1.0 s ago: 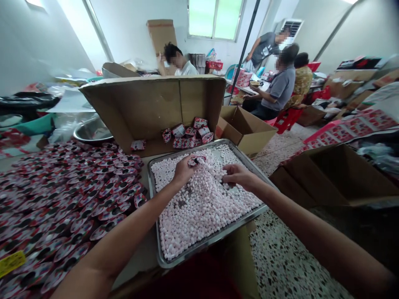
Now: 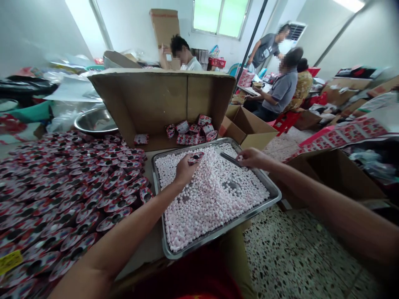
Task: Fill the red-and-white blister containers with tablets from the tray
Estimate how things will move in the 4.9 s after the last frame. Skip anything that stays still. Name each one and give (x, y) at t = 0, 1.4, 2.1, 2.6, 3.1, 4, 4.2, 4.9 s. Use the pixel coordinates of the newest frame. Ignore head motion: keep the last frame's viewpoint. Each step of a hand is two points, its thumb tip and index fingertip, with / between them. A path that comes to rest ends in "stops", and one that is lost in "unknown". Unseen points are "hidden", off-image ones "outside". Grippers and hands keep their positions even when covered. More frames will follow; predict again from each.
long metal scoop: (231, 159) (214, 171) (223, 161) (226, 161) (229, 160) (252, 174) (247, 176) (216, 175)
red-and-white blister container: (195, 158) (195, 170) (150, 230) hidden hidden hidden hidden hidden
red-and-white blister container: (171, 130) (171, 130) (171, 130) (171, 130) (190, 152) (240, 209) (227, 181) (197, 155)
left hand: (200, 163)/(195, 156) (199, 176)/(197, 166) (161, 233)/(156, 219) (166, 184)/(166, 178) unknown
right hand: (238, 165)/(236, 163) (221, 172)/(220, 171) (227, 168)/(228, 167) unknown

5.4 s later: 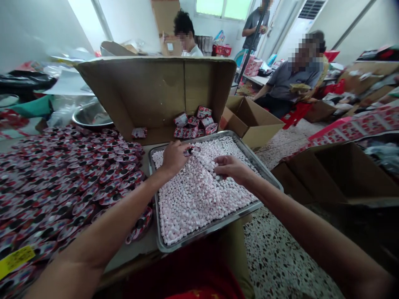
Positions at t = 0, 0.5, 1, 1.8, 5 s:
long metal scoop: (209, 164) (203, 155) (232, 165) (217, 164) (214, 151)
right hand: (213, 173)/(213, 166) (207, 156)/(209, 155) (240, 170)/(238, 169) (224, 172)/(221, 167) (222, 159)/(219, 157)

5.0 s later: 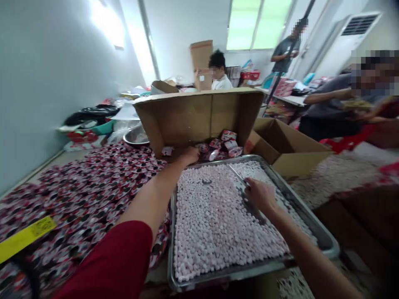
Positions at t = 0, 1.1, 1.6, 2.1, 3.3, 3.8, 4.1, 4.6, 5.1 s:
long metal scoop: (238, 176) (238, 199) (234, 205) (218, 196) (238, 203) (240, 199) (234, 192) (262, 184) (258, 177)
red-and-white blister container: hidden (223, 179) (208, 183) (202, 197) (216, 180) (215, 188) (216, 188) (216, 187) (219, 194)
right hand: (247, 186)/(244, 183) (243, 215)/(242, 214) (247, 223)/(246, 216) (231, 197)/(232, 196) (244, 215)/(242, 208) (250, 204)/(246, 199) (246, 196)/(247, 195) (266, 194)/(267, 190) (262, 188)/(261, 184)

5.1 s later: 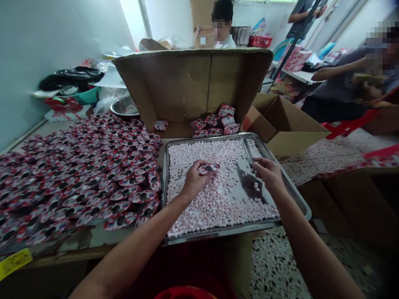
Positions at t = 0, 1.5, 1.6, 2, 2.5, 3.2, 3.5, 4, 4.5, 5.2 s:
long metal scoop: (249, 154) (251, 158) (248, 156) (248, 150) (224, 163) (224, 168) (225, 169) (216, 165) (233, 159) hidden
red-and-white blister container: (198, 124) (198, 124) (198, 124) (196, 124) (201, 135) (210, 153) (199, 149) (204, 159) (203, 153) (216, 147)
left hand: (211, 174)/(205, 165) (97, 219)/(85, 204) (142, 163)/(139, 154) (202, 134)/(196, 131) unknown
right hand: (251, 164)/(251, 161) (252, 166)/(253, 163) (250, 166)/(251, 163) (257, 160)/(254, 159) (242, 171)/(236, 169) (229, 182)/(226, 178) (233, 181)/(231, 172) (231, 169)/(228, 166) (248, 168)/(244, 167) unknown

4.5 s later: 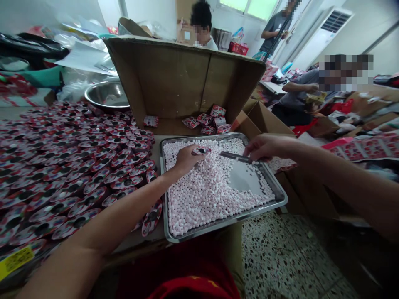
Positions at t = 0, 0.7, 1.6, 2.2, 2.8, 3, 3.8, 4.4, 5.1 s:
long metal scoop: (236, 157) hidden (232, 158) (231, 160) (230, 162) (229, 164) (223, 172) stops
red-and-white blister container: (201, 151) (215, 145) (210, 156) (184, 162) (0, 208) outside hidden hidden hidden
batch of red-and-white blister containers: (84, 162) (84, 162) (84, 162) (84, 162) (84, 162) (84, 162) (48, 194) (52, 182) (64, 170)
left hand: (206, 156)/(202, 149) (220, 147)/(214, 143) (218, 163)/(213, 154) (193, 167)/(183, 156) (54, 187)/(37, 178) (49, 209)/(32, 195) (84, 279)/(74, 260) (99, 252)/(91, 222) (106, 227)/(95, 202)

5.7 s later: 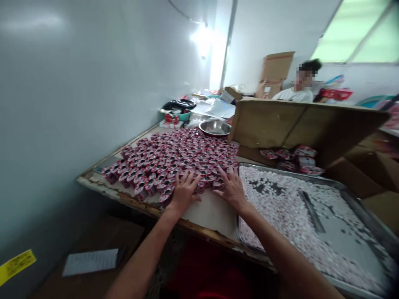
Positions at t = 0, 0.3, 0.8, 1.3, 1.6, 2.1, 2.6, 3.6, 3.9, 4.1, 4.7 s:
long metal scoop: (312, 212) (312, 212) (312, 212) (313, 209) (327, 212) (380, 220) (352, 234) (309, 204) (311, 202) stops
red-and-white blister container: hidden hidden hidden hidden hidden hidden hidden (293, 148) (281, 163) (279, 174) (279, 194)
batch of red-and-white blister containers: (178, 162) (176, 159) (170, 160) (186, 152) stops
left hand: (200, 195)/(201, 176) (172, 198)/(168, 184) (177, 191)/(182, 182) (218, 184)/(226, 181) (278, 238)/(295, 247) (295, 227)/(303, 236) (269, 188)/(264, 179) (290, 152)/(295, 148) (286, 168)/(286, 160) (283, 181)/(285, 173) (278, 198)/(283, 192)
right hand: (217, 189)/(221, 169) (310, 219)/(323, 209) (309, 223)/(313, 215) (319, 218)/(324, 226) (341, 223)/(339, 230) (373, 228)/(372, 231) (378, 261)/(369, 253) (315, 218)/(314, 217) (325, 216)/(318, 212) (329, 215)/(321, 212) (333, 206)/(332, 211)

